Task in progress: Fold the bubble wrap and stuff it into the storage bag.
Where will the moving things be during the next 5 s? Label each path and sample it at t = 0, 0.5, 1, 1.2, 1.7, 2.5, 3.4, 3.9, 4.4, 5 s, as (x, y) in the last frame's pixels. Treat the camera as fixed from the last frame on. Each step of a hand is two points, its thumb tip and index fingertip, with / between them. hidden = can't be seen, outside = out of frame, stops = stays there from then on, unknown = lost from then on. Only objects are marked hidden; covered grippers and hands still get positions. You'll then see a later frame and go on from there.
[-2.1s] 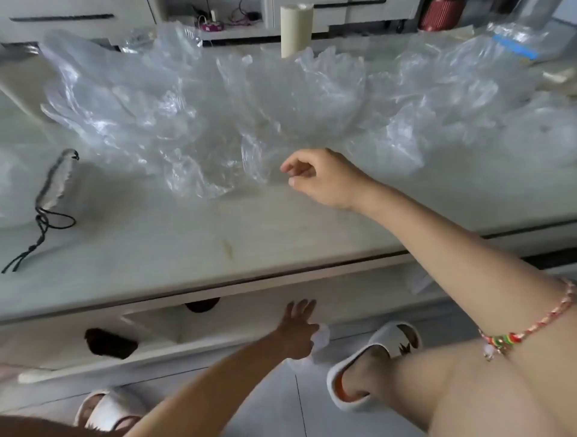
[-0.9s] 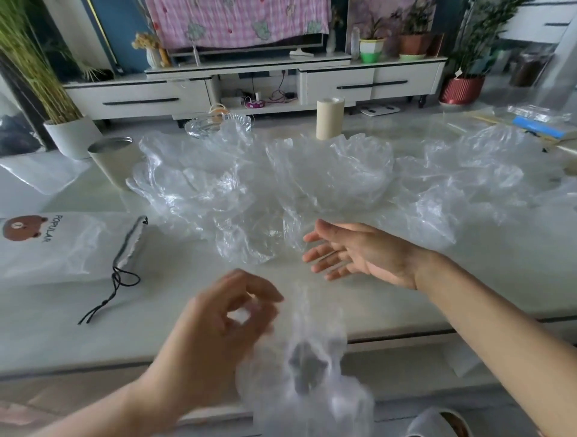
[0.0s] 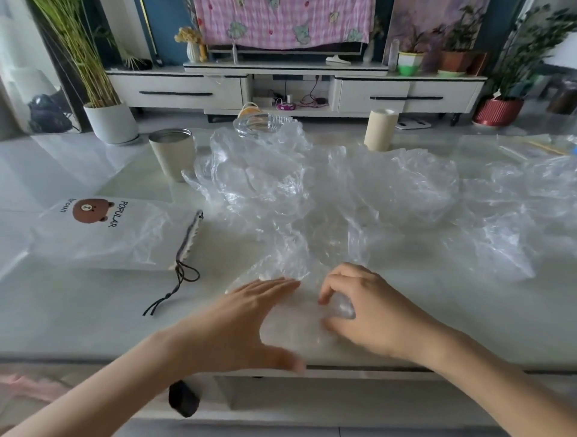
clear plastic wrap: (293, 311) (288, 256) (292, 289) (272, 292) (278, 294) (273, 293) (286, 294) (292, 336) (317, 310) (303, 318)
left hand: (304, 367)/(309, 270) (251, 241)/(251, 264) (264, 257)/(260, 253) (284, 300)/(282, 270) (277, 318)/(276, 289) (241, 296)/(240, 308) (252, 270)/(231, 269) (277, 289)/(255, 294) (307, 261)/(301, 278) (285, 254)/(307, 272)
right hand: (310, 316)/(312, 300) (305, 253)/(316, 232) (327, 258)/(327, 245) (274, 287)/(267, 257) (290, 304)/(284, 257) (298, 298)/(303, 310) (345, 269)/(349, 275) (271, 317)/(257, 271) (308, 271)/(306, 277) (309, 271)/(287, 275)

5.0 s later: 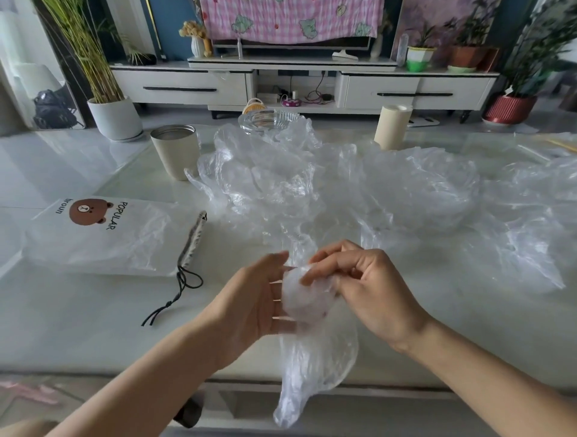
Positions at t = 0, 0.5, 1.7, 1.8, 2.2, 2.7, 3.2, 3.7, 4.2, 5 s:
clear plastic wrap: (316, 333) (289, 329) (289, 273) (295, 280) (296, 287) (290, 296) (283, 299) (256, 266) (233, 253) (202, 274)
white drawstring storage bag with bear print: (113, 237) (113, 237) (113, 237) (113, 237) (113, 237) (113, 237) (113, 237) (113, 237) (113, 237) (111, 250)
left hand: (296, 262)/(319, 281) (288, 283)/(302, 293) (273, 269)/(286, 263) (284, 271)/(295, 268) (278, 279)/(297, 275) (283, 286)/(283, 290) (279, 273)/(275, 270) (242, 248)/(251, 251) (216, 255)/(216, 247) (166, 293)/(154, 241)
right hand: (322, 280)/(299, 287) (326, 332)/(270, 275) (301, 279)/(313, 275) (297, 285)/(299, 258) (309, 285)/(311, 283) (326, 298)/(310, 317) (272, 314)/(278, 305) (242, 257)/(235, 258) (237, 258)/(231, 254) (208, 271)/(209, 262)

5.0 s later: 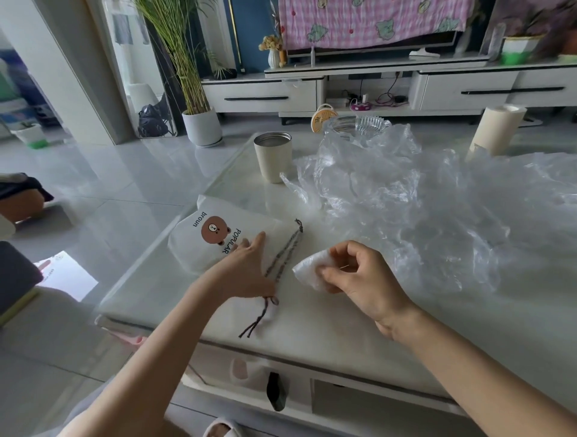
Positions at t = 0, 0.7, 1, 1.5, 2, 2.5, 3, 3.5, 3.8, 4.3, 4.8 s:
clear plastic wrap: (464, 257) (464, 257) (464, 257) (464, 257) (464, 257) (467, 254) (455, 273) (436, 334) (432, 342) (401, 321) (387, 268)
white drawstring storage bag with bear print: (234, 241) (230, 240) (233, 241) (250, 258) (251, 252) (238, 233) stops
left hand: (271, 284)/(260, 237) (247, 248)/(250, 237) (256, 250)/(258, 253) (300, 260)/(306, 231) (298, 267)/(284, 237) (325, 225)/(303, 206) (437, 287)/(438, 216) (412, 360)/(412, 340) (401, 317)/(407, 318) (358, 260)/(367, 279) (332, 233)/(331, 242)
right hand: (318, 268)/(321, 260) (307, 272)/(311, 262) (307, 261)/(312, 257) (297, 263)/(307, 258) (341, 281)/(344, 242) (495, 243)/(499, 247) (476, 297)/(451, 288) (481, 389)/(457, 335) (459, 330)/(458, 330) (451, 280)/(438, 294) (462, 256)/(444, 254)

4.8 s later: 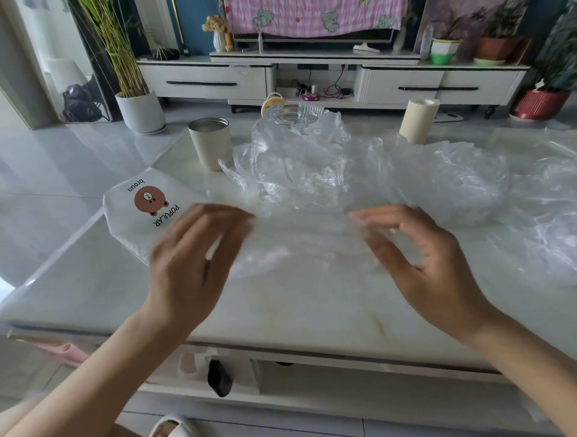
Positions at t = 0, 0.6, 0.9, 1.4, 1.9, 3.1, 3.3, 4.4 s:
clear plastic wrap: (298, 243) (314, 295) (315, 304) (317, 291) (314, 294) (341, 355) (356, 333) (339, 294)
left hand: (245, 213)/(250, 223) (321, 301)/(320, 278) (331, 334)/(301, 273) (320, 363)/(314, 317) (275, 302)/(279, 296) (316, 282)/(289, 273) (321, 242)/(303, 240) (336, 261)/(352, 274)
right hand: (364, 230)/(352, 229) (322, 297)/(306, 275) (333, 332)/(321, 264) (343, 333)/(346, 330) (332, 327)/(331, 318) (318, 308)/(304, 276) (323, 305)/(328, 307) (384, 266)/(355, 232)

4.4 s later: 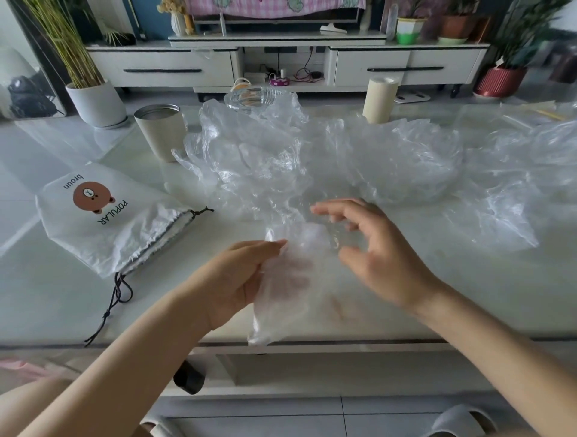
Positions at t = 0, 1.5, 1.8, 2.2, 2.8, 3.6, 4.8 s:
clear plastic wrap: (288, 279) (271, 250) (251, 263) (228, 262) (198, 261) (186, 254) hidden
clear plastic wrap: (307, 214) (307, 214) (307, 214) (307, 214) (307, 214) (307, 214) (296, 222)
left hand: (290, 246)/(306, 258) (256, 246)/(272, 245) (251, 250)/(251, 251) (218, 253)/(223, 238) (205, 262)/(207, 258) (131, 228)/(139, 235) (176, 242)/(168, 222)
right hand: (335, 247)/(303, 215) (270, 254)/(272, 243) (263, 266)/(250, 272) (236, 249)/(226, 234) (185, 256)/(188, 257) (178, 257)/(189, 239) (283, 251)/(303, 216)

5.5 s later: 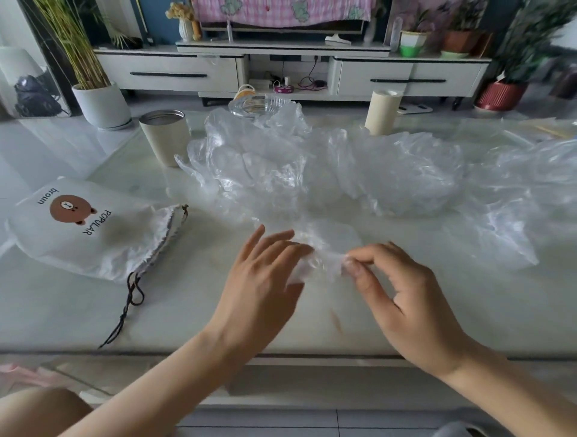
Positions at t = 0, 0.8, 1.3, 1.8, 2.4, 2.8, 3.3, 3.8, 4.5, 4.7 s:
clear plastic wrap: (316, 252) (305, 282) (322, 300) (378, 255) (324, 286) (308, 296) (298, 287) (301, 283) (292, 301) (326, 358)
left hand: (308, 274)/(308, 240) (242, 207)/(232, 218) (292, 259)/(294, 239) (317, 249)/(320, 241) (281, 231)/(279, 215) (301, 303)/(291, 246) (298, 316)/(299, 283) (262, 260)/(247, 288) (264, 277)/(245, 271) (298, 328)/(285, 302)
right hand: (347, 264)/(337, 266) (365, 227)/(372, 248) (328, 254)/(321, 215) (387, 199)/(390, 201) (386, 231)/(379, 219) (323, 297)/(311, 246) (333, 310)/(327, 303) (344, 249)/(352, 267) (346, 239)/(349, 223) (296, 332)/(273, 279)

